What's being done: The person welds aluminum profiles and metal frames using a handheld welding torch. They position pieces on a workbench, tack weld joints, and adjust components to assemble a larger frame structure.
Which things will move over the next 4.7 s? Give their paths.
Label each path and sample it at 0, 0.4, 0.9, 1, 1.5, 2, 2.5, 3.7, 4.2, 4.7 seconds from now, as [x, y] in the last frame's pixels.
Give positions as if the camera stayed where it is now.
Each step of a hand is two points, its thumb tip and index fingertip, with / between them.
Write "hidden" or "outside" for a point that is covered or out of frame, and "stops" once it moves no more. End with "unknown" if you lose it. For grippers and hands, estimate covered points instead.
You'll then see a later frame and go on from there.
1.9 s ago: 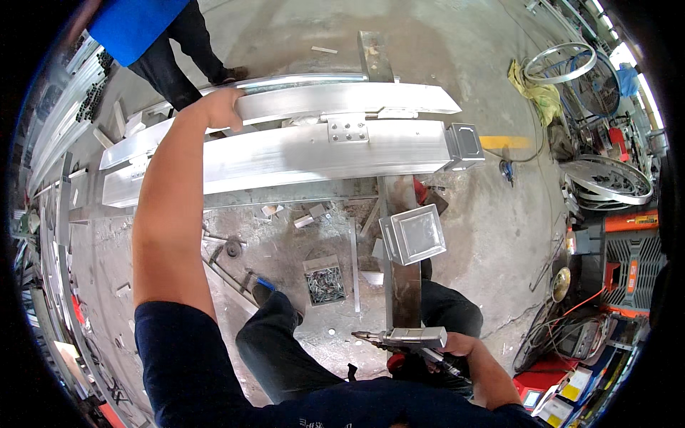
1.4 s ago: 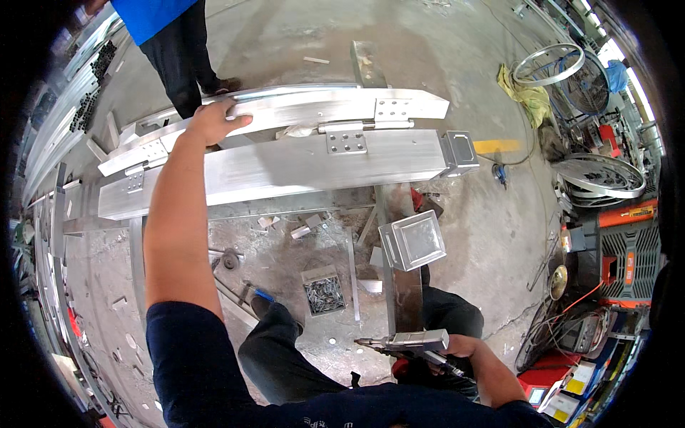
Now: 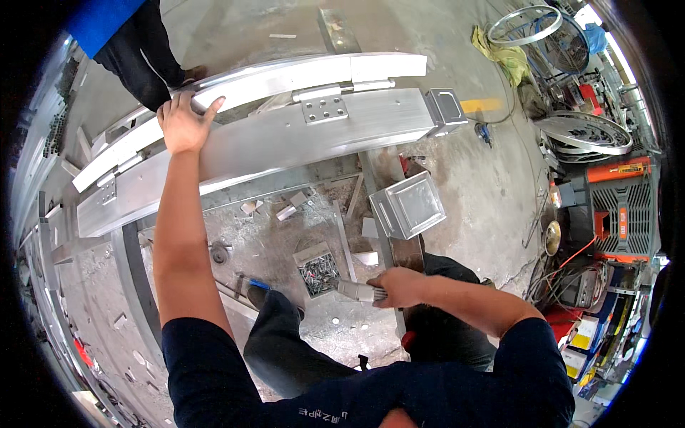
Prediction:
narrow aluminum profile with mitered ends: [219, 94] [218, 95] [213, 100] [198, 102] [185, 116] [177, 118] [163, 119] [155, 123] [164, 124] [231, 88]
handheld welding torch: [383, 293] [386, 294] [403, 295] stops
left hand: [222, 101]/[190, 95] [221, 102]/[189, 96] [233, 117]/[191, 106] [231, 112]/[194, 101] [255, 130]/[209, 115] unknown
right hand: [377, 306]/[376, 291] [385, 298]/[383, 276] [308, 73]/[323, 55] [294, 86]/[311, 69] [287, 90]/[313, 76] [287, 82]/[314, 69] [292, 94]/[298, 69] [282, 94]/[286, 73] [273, 99]/[276, 62] [290, 58]/[309, 51]

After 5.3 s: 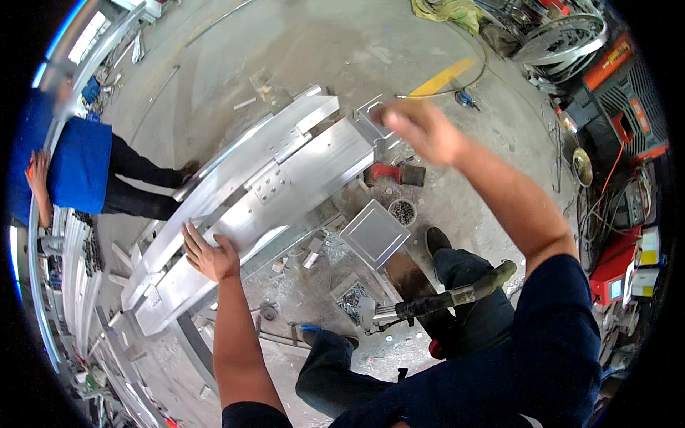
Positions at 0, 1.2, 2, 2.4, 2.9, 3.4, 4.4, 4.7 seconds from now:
right hand: [383, 122]/[378, 120] [467, 300]/[467, 285] [466, 302]/[466, 286] [466, 304]/[466, 289] [466, 302]/[466, 287] [467, 301]/[468, 285] [466, 298]/[469, 282] [469, 296]/[473, 279]

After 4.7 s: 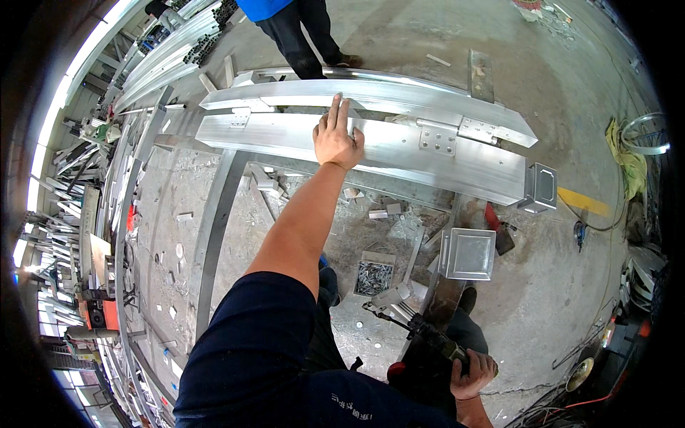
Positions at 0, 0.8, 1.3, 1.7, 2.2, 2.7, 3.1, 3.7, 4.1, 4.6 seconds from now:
narrow aluminum profile with mitered ends: [349, 94] [349, 94] [349, 94] [349, 94] [349, 94] [349, 94] [349, 94] [342, 86] [363, 84] [372, 97]
left hand: [353, 132]/[344, 100] [353, 132]/[344, 101] [353, 131]/[345, 101] [349, 131]/[343, 101] [345, 129]/[339, 100] [341, 125]/[335, 98] [338, 122]/[332, 94] [342, 123]/[331, 93] [372, 111]/[366, 66] [373, 118]/[363, 83]

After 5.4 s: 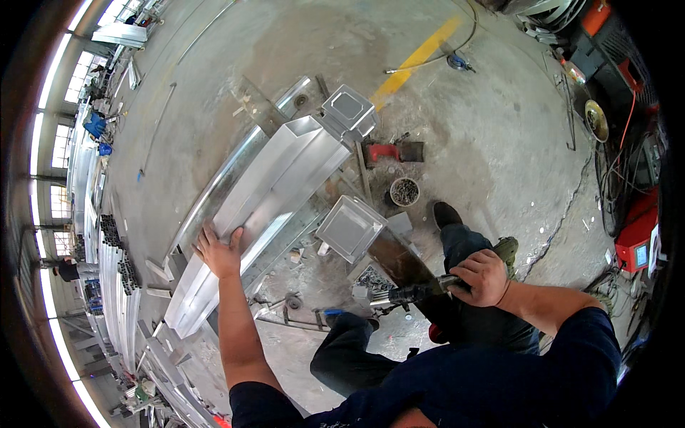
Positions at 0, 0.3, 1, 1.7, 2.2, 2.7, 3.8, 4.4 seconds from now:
narrow aluminum profile with mitered ends: [228, 223] [231, 221] [227, 213] [207, 218] [216, 209] [216, 209] [296, 390] hidden
left hand: [238, 230]/[205, 220] [236, 229]/[208, 225] [228, 222]/[208, 214] [237, 233]/[199, 227] [244, 232]/[203, 226] [245, 232]/[199, 232] outside outside
right hand: [455, 289]/[455, 272] [456, 286]/[456, 270] [461, 283]/[460, 269] [459, 285]/[454, 265] [232, 206]/[208, 182] [241, 189]/[225, 173] [290, 393]/[234, 426] [406, 292]/[376, 280]

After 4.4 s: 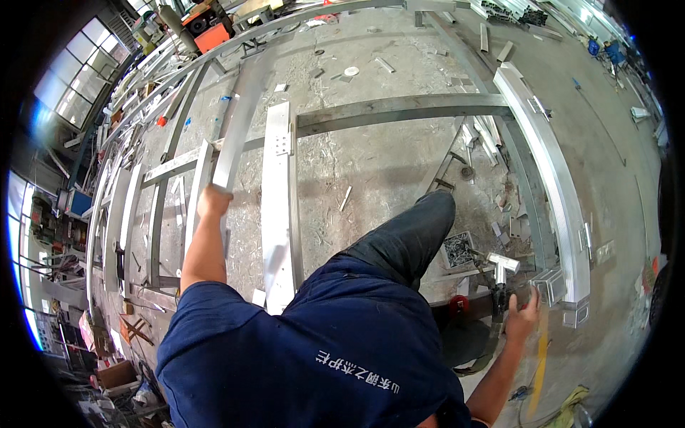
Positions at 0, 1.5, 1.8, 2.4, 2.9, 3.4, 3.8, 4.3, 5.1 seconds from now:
narrow aluminum profile with mitered ends: [223, 177] [401, 204] [401, 204] [401, 204] hidden hidden hidden hidden hidden
handheld welding torch: [500, 297] [498, 284] [494, 287] [497, 285] [507, 297] [464, 280] [421, 262] [410, 277] [410, 277]
wide aluminum post with hinges: [278, 209] [285, 215] [275, 218] [286, 172] [415, 158] [497, 244] [524, 236] [491, 237] [508, 208]
left hand: [242, 195]/[229, 187] [289, 224]/[264, 216] [275, 242]/[251, 215] [270, 198]/[255, 154] [346, 176]/[369, 115] [423, 197]/[475, 167] [454, 177]/[512, 160] [438, 185]/[484, 179] [488, 171]/[511, 173]
right hand: [520, 303]/[538, 291] [492, 280]/[502, 281] [487, 285]/[495, 286] [486, 280]/[495, 282] [538, 256]/[546, 259] [491, 289]/[500, 285] [406, 272]/[420, 268] [510, 402]/[515, 387] [519, 338]/[511, 337]

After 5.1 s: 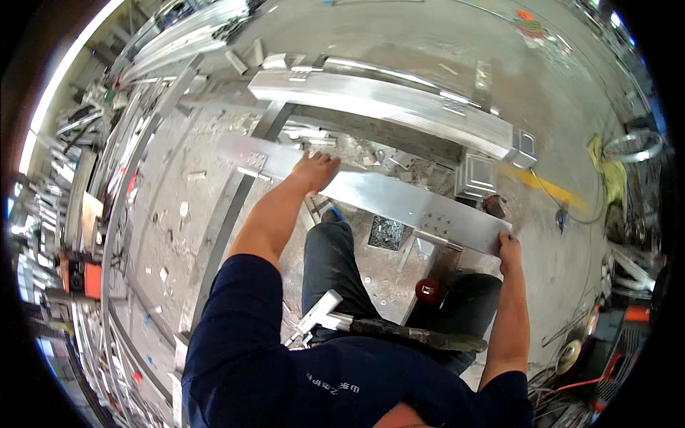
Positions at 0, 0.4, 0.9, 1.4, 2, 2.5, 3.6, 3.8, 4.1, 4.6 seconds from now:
wide aluminum post with hinges: [359, 189] [361, 192] [371, 192] [372, 187] [405, 196] [416, 209] [427, 206] stops
square aluminum post cap: [477, 175] [477, 175] [491, 169] [522, 241] [511, 239] stops
left hand: [314, 184]/[331, 159] [363, 217]/[371, 170] [369, 216]/[375, 170] [356, 205]/[366, 161] [432, 227]/[446, 177] [481, 253]/[492, 200] [477, 248]/[495, 206] stops
right hand: [498, 227]/[493, 232] [495, 190]/[518, 182] [491, 172]/[521, 164] [528, 247]/[521, 242] [516, 243]/[508, 238] [519, 241]/[513, 233] stops

